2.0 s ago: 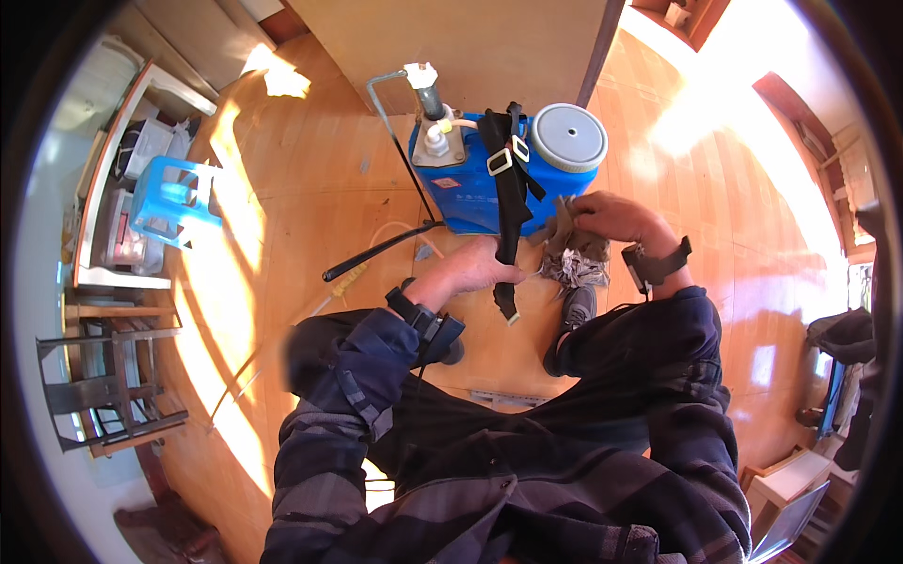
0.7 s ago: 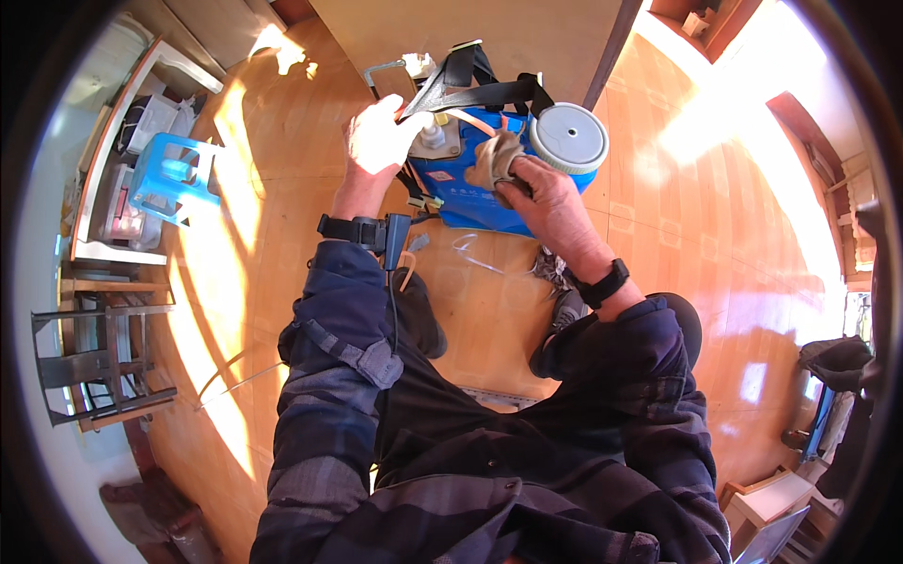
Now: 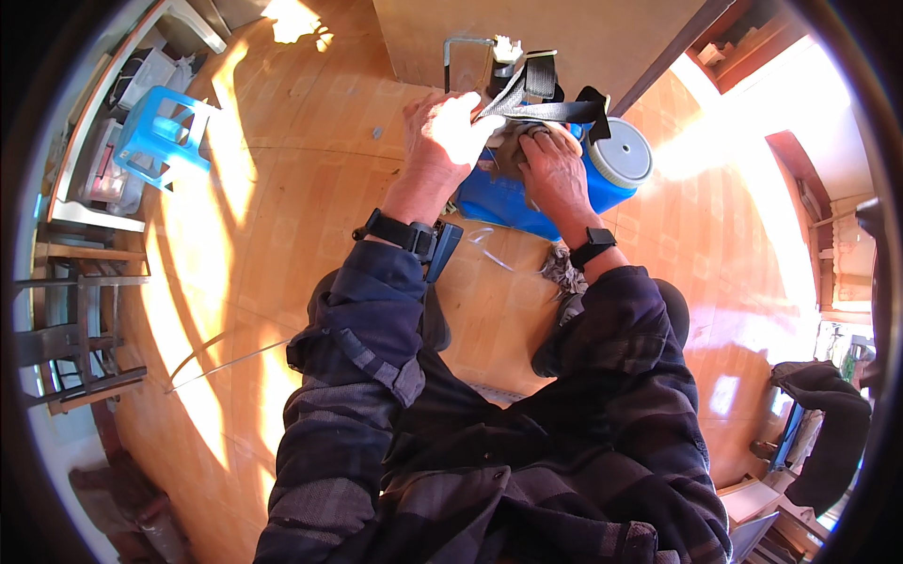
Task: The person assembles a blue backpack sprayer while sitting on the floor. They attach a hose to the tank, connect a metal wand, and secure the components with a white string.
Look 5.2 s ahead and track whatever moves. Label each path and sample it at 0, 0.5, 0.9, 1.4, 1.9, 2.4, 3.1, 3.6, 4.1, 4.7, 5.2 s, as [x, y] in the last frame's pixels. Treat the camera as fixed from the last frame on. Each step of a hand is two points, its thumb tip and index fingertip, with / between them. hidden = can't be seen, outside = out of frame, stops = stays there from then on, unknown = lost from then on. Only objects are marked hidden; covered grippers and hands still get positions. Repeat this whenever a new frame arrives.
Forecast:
brown cleaning rag: [514, 144] [529, 176] [515, 187] [405, 228] [428, 227] [434, 229] [431, 146] [466, 69] [435, 120] [530, 162] [486, 66]
black sprayer straps and orange hose: [505, 102] [477, 115] [444, 141] [432, 146] [433, 153] [433, 147] [445, 177] [449, 175] [456, 175] [460, 141] [480, 170]
left hand: [497, 120]/[478, 112] [447, 119]/[430, 109] [412, 177]/[403, 164] [407, 174]/[405, 147] [403, 183]/[402, 156] [403, 175]/[400, 149] [425, 210]/[421, 185] [433, 209]/[435, 183] [438, 203]/[442, 175] [440, 171]/[436, 152] [447, 209]/[445, 189]
right hand: [522, 161]/[522, 137] [540, 186]/[535, 172] [529, 189]/[527, 173] [406, 239]/[392, 205] [430, 227]/[424, 208] [434, 226]/[441, 211] [438, 157]/[442, 141] [450, 104]/[465, 72] [422, 155]/[422, 126] [570, 150]/[553, 110] [492, 49]/[471, 25]

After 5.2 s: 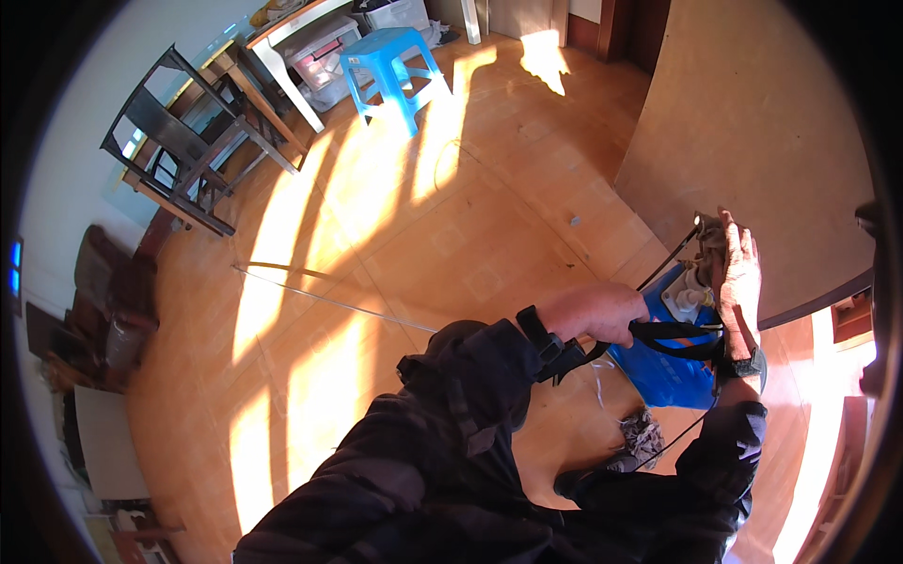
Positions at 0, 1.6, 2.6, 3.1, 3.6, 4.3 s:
brown cleaning rag: [711, 254] [592, 387] hidden hidden hidden [645, 416]
black sprayer straps and orange hose: [663, 333] [680, 307] [678, 315] [679, 323] [674, 324] [686, 322]
left hand: [624, 344]/[630, 327] [647, 307]/[651, 289] [652, 322]/[647, 308] [645, 331]/[648, 316] [640, 329]/[638, 318] [655, 325]/[655, 313]
right hand: [722, 243]/[722, 215] [612, 376]/[613, 366] [601, 333]/[613, 325] [592, 331]/[600, 323] [592, 349]/[600, 341] [653, 413]/[663, 408]

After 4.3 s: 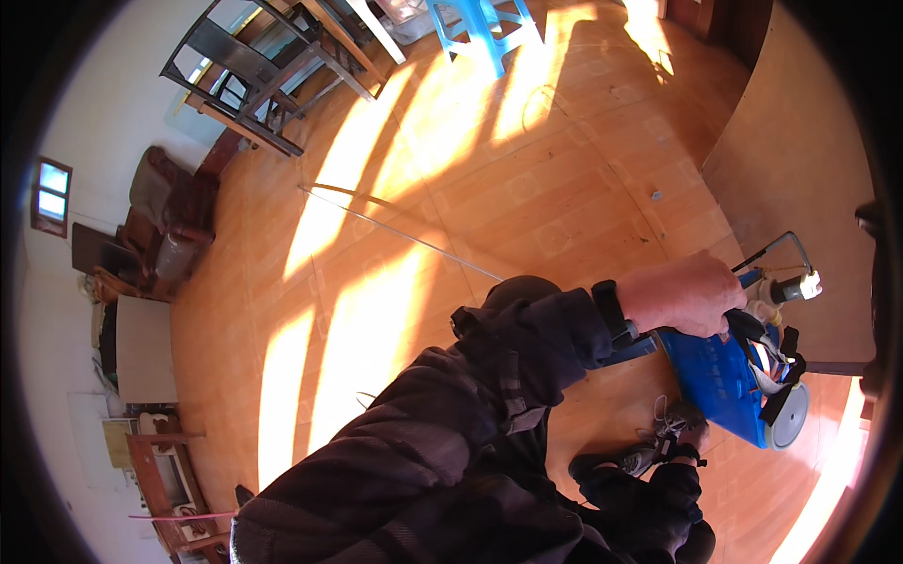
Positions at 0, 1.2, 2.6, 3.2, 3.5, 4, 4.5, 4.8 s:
brown cleaning rag: [677, 419] [709, 362] [770, 421] [727, 443] [692, 457] [600, 481] [628, 434] [665, 405]
black sprayer straps and orange hose: [751, 336] [734, 332] [733, 432] [751, 442] [752, 431] [696, 463] [735, 412] [736, 317]
left hand: [720, 327]/[723, 315] [685, 342]/[697, 316] [695, 473]/[695, 439] [729, 473]/[733, 463] [732, 463]/[735, 444] [728, 478]/[714, 466] [700, 459]/[710, 426] [709, 318]/[705, 296]
right hand: [686, 418]/[696, 416] [743, 358]/[739, 347] [799, 409]/[790, 408] [658, 418]/[654, 398] [627, 436]/[626, 415] [615, 476]/[612, 447] [659, 418]/[654, 379] [711, 390]/[697, 367]

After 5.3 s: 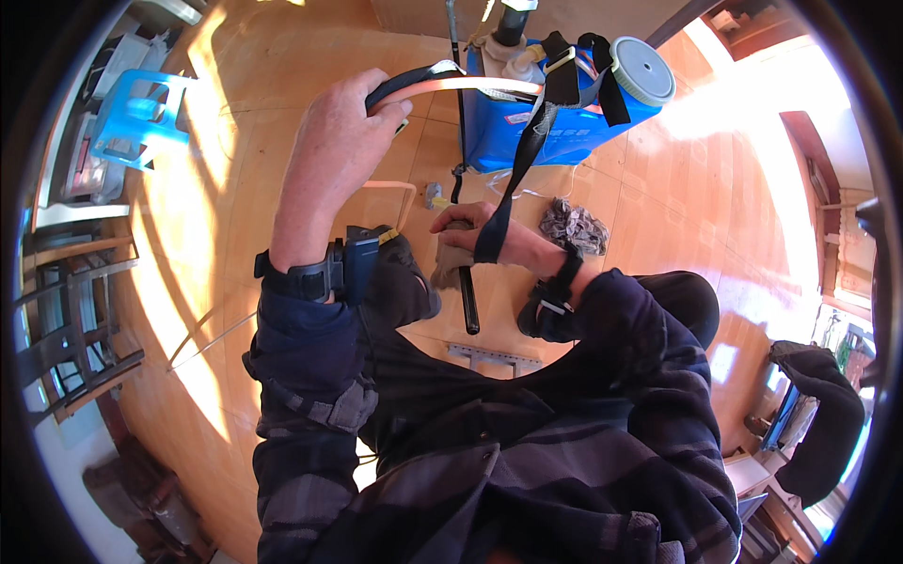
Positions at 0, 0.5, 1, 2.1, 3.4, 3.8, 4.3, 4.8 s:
brown cleaning rag: [451, 257] [483, 197] [560, 189] [578, 156] [584, 160] [550, 173] [436, 239] [525, 190]
black sprayer straps and orange hose: [435, 80] [441, 99] [440, 120] [456, 99] [442, 113] [448, 122] [417, 80] [433, 87]
left hand: [406, 103]/[384, 102] [391, 118]/[374, 115] [387, 119]/[368, 120] [410, 107]/[393, 106] [407, 132]/[387, 128] [404, 120]/[389, 111] [388, 88]/[373, 90] [408, 99]/[389, 94]
right hand: [443, 237]/[438, 230] [492, 180]/[490, 179] [576, 173]/[583, 170] [584, 143]/[590, 142] [606, 154]/[615, 147] [566, 168]/[570, 158] [445, 224]/[437, 217] [544, 184]/[540, 177]

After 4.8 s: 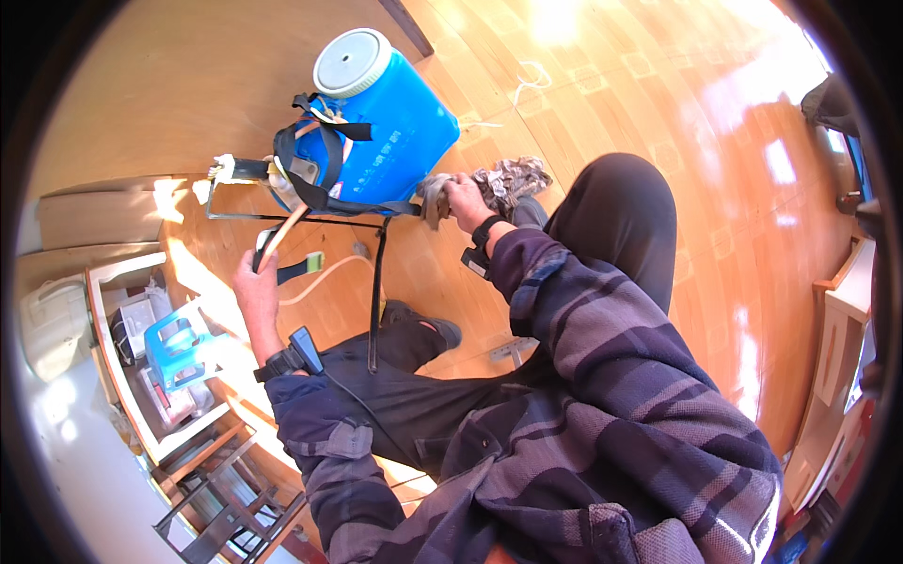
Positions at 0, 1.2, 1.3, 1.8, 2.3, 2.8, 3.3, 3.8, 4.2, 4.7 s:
brown cleaning rag: [435, 199] [385, 200] [386, 208] [358, 69] [313, 171] [269, 203] [279, 182] [264, 193] [286, 178] [307, 87]
black sprayer straps and orange hose: [282, 228] [311, 230] [317, 225] [381, 212] [410, 222] [406, 226] [414, 241] [419, 224] [418, 225] [414, 213]
left hand: [274, 253]/[267, 257] [314, 242]/[303, 255] [320, 241]/[311, 251] [378, 247]/[370, 257] [418, 246]/[406, 252] [412, 266]/[403, 258] [414, 280]/[414, 270] [412, 274]/[413, 267] stops
right hand: [442, 182]/[438, 178] [379, 180]/[365, 175] [395, 185]/[383, 180] [355, 19]/[358, 14] [333, 191]/[325, 184] [276, 184]/[264, 179] [296, 202]/[284, 195] [259, 172]/[259, 163] [283, 151]/[279, 138] [308, 54]/[303, 41]

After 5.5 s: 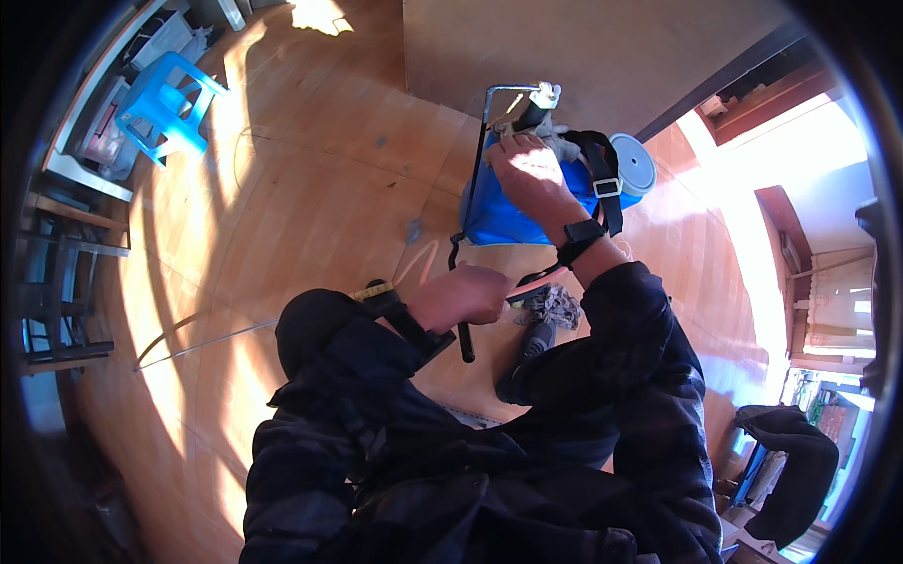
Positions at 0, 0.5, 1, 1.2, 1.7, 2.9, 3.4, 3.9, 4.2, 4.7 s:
brown cleaning rag: [542, 135] [464, 215] [494, 141] [500, 152] [582, 166] [540, 193] [637, 155] [520, 184] [635, 192] [613, 277]
black sprayer straps and orange hose: [536, 283] [519, 289] [522, 288] [521, 286] hidden [491, 239] [475, 176] [470, 180] [474, 213] [493, 215]
left hand: [500, 306]/[493, 301] [494, 301]/[490, 292] [496, 304]/[489, 297] [493, 302]/[486, 295] [497, 304]/[487, 300] [449, 255]/[444, 241] [430, 181]/[417, 170] [434, 178]/[421, 170] [424, 221]/[411, 209] [447, 198]/[426, 211]
right hand: [499, 163]/[499, 155] [469, 201]/[474, 197] [493, 173]/[493, 167] [493, 191]/[497, 186] [616, 161]/[605, 157] [578, 194]/[571, 178] [667, 174]/[665, 153] [545, 207]/[539, 189] [679, 196]/[680, 182] [633, 261]/[634, 250]

